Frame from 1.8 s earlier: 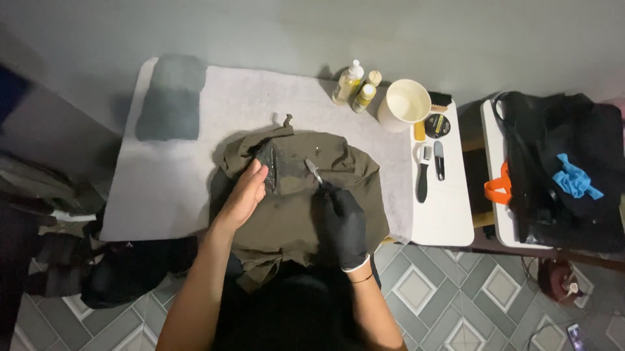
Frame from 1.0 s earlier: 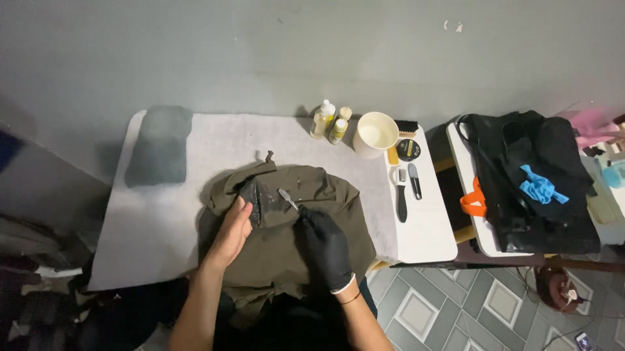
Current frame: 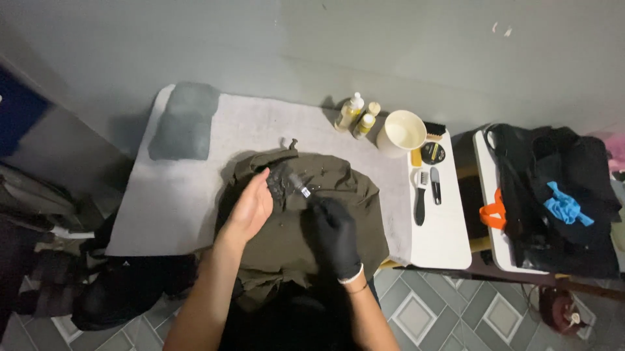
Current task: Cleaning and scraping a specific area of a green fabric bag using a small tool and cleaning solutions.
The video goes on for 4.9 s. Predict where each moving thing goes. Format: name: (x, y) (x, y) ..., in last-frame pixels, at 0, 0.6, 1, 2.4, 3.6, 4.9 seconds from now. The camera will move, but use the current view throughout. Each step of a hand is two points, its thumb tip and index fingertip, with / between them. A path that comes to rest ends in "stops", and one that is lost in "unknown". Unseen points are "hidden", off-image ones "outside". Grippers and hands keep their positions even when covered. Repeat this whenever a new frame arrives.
small clear-necked toothbrush: (306, 193) (299, 193) (305, 200) (304, 212) (312, 211) (298, 216)
left hand: (265, 172)/(268, 177) (264, 169)/(260, 195) (254, 170)/(267, 173) (243, 161)/(252, 190) (249, 172)/(266, 174) (265, 184)/(265, 173)
right hand: (313, 207)/(309, 201) (313, 201)/(309, 197) (315, 217)/(308, 209) (312, 222)/(308, 214) (318, 223)/(312, 213) (305, 222)/(299, 214)

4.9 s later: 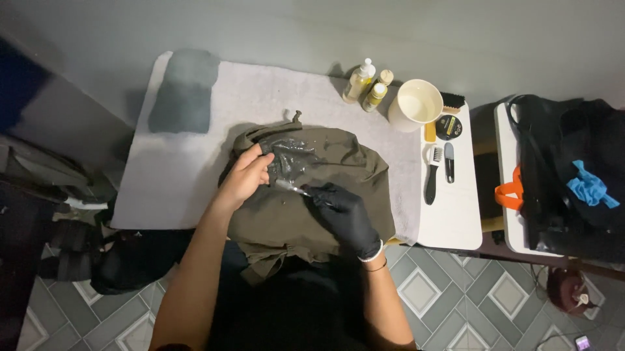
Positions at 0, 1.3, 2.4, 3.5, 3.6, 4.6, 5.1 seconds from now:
small clear-necked toothbrush: (300, 191) (291, 188) (313, 186) (326, 181) (321, 186) stops
left hand: (268, 157)/(268, 146) (268, 157)/(266, 145) (267, 152)/(259, 145) (286, 170)/(285, 155) (296, 159)/(267, 146) (283, 153)/(271, 139) (296, 147)/(268, 142)
right hand: (307, 197)/(301, 189) (294, 200)/(293, 187) (318, 196)/(310, 191) (339, 196)/(332, 189) (331, 200)/(328, 191) (335, 199)/(331, 193) (331, 193)/(327, 186)

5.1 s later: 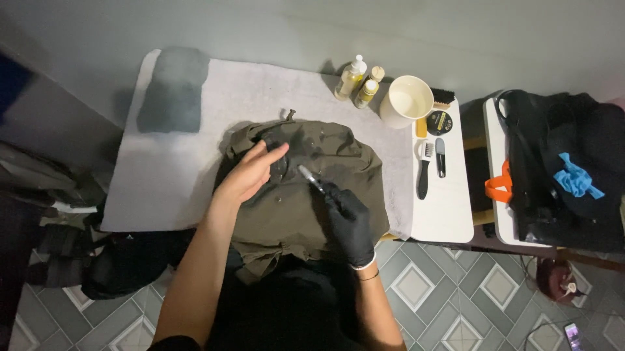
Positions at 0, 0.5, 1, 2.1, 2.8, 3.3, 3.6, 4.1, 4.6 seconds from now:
small clear-necked toothbrush: (315, 182) (306, 195) (320, 181) (317, 177) (322, 175) (312, 179) (322, 173) (319, 184) (324, 172)
left hand: (290, 146)/(262, 142) (280, 141)/(268, 141) (278, 140)/(266, 143) (266, 150)/(270, 148) (256, 147)/(268, 151) (256, 144)/(267, 147) (253, 142)/(275, 147) (247, 144)/(276, 151) (254, 145)/(272, 143)
right hand: (326, 191)/(322, 184) (314, 203)/(309, 198) (332, 197)/(325, 191) (327, 195)/(324, 189) (333, 195)/(330, 186) (327, 195)/(321, 191) (333, 193)/(330, 190) (326, 199)/(321, 190) (331, 187)/(331, 179)

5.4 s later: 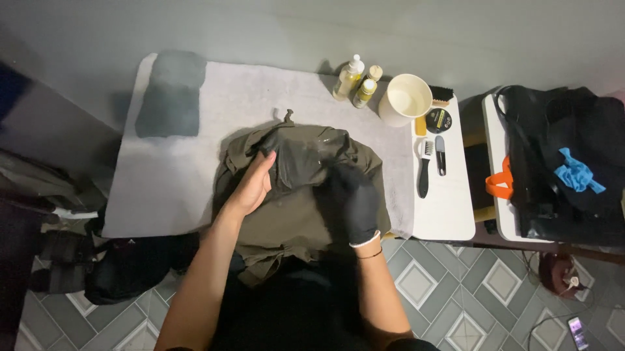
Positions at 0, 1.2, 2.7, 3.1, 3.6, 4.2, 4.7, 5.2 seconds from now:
small clear-necked toothbrush: (330, 158) (330, 169) (341, 176) (333, 187) (321, 198) (322, 197) (342, 179) (330, 189)
left hand: (276, 152)/(262, 142) (282, 163)/(268, 151) (282, 175)/(267, 154) (282, 166)/(267, 150) (289, 162)/(266, 158) (290, 163)/(266, 158) (290, 173)/(268, 159) (288, 180)/(270, 154)
right hand: (325, 172)/(326, 160) (332, 185)/(332, 176) (337, 191)/(342, 184) (333, 201)/(336, 194) (318, 206)/(323, 198) (319, 207)/(325, 199) (345, 195)/(348, 185) (328, 194)/(332, 190)

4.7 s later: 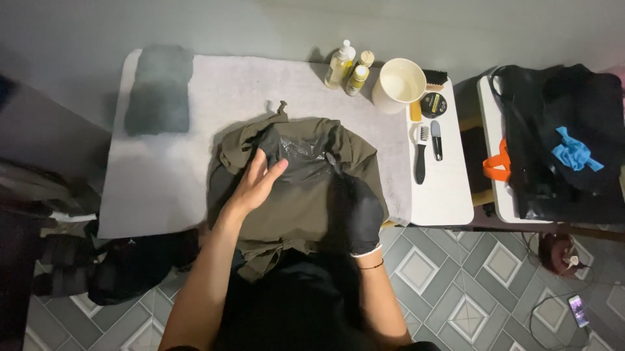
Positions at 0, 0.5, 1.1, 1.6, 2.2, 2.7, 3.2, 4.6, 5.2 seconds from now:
small clear-necked toothbrush: (338, 171) (326, 181) (333, 172) (320, 163) (351, 128) (357, 139) (367, 122) (271, 134) (315, 139)
left hand: (285, 166)/(262, 153) (283, 174)/(264, 148) (281, 167)/(262, 140) (274, 152)/(261, 153) (268, 184)/(272, 187) (264, 190)/(281, 160) (296, 166)/(286, 171) (280, 192)/(255, 182) (281, 196)/(254, 151)
right hand: (341, 186)/(345, 177) (324, 186)/(328, 182) (331, 181)/(339, 179) (331, 176)/(330, 167) (339, 146)/(352, 139) (350, 158)/(354, 147) (354, 146)/(364, 133) (276, 150)/(261, 142) (311, 151)/(298, 146)

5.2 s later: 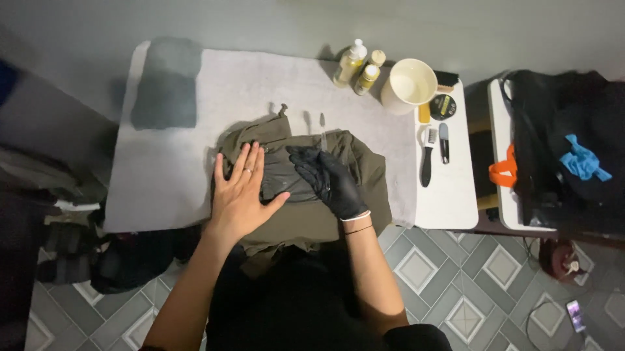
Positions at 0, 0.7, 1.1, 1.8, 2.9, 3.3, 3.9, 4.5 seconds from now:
small clear-necked toothbrush: (323, 138) (423, 91) (417, 97) (295, 165) (300, 161) (300, 167) (303, 166) (311, 171)
left hand: (288, 195)/(262, 149) (279, 185)/(266, 151) (277, 182)/(267, 154) (273, 182)/(272, 170) (274, 181)/(274, 178) (282, 173)/(267, 153) (282, 174)/(269, 154) (277, 174)/(270, 154)
right hand: (319, 151)/(307, 146) (426, 101)/(426, 89) (424, 99)/(417, 100) (293, 180)/(291, 165) (302, 176)/(306, 166) (304, 173)/(301, 167) (313, 172)/(304, 162) (319, 176)/(310, 168)

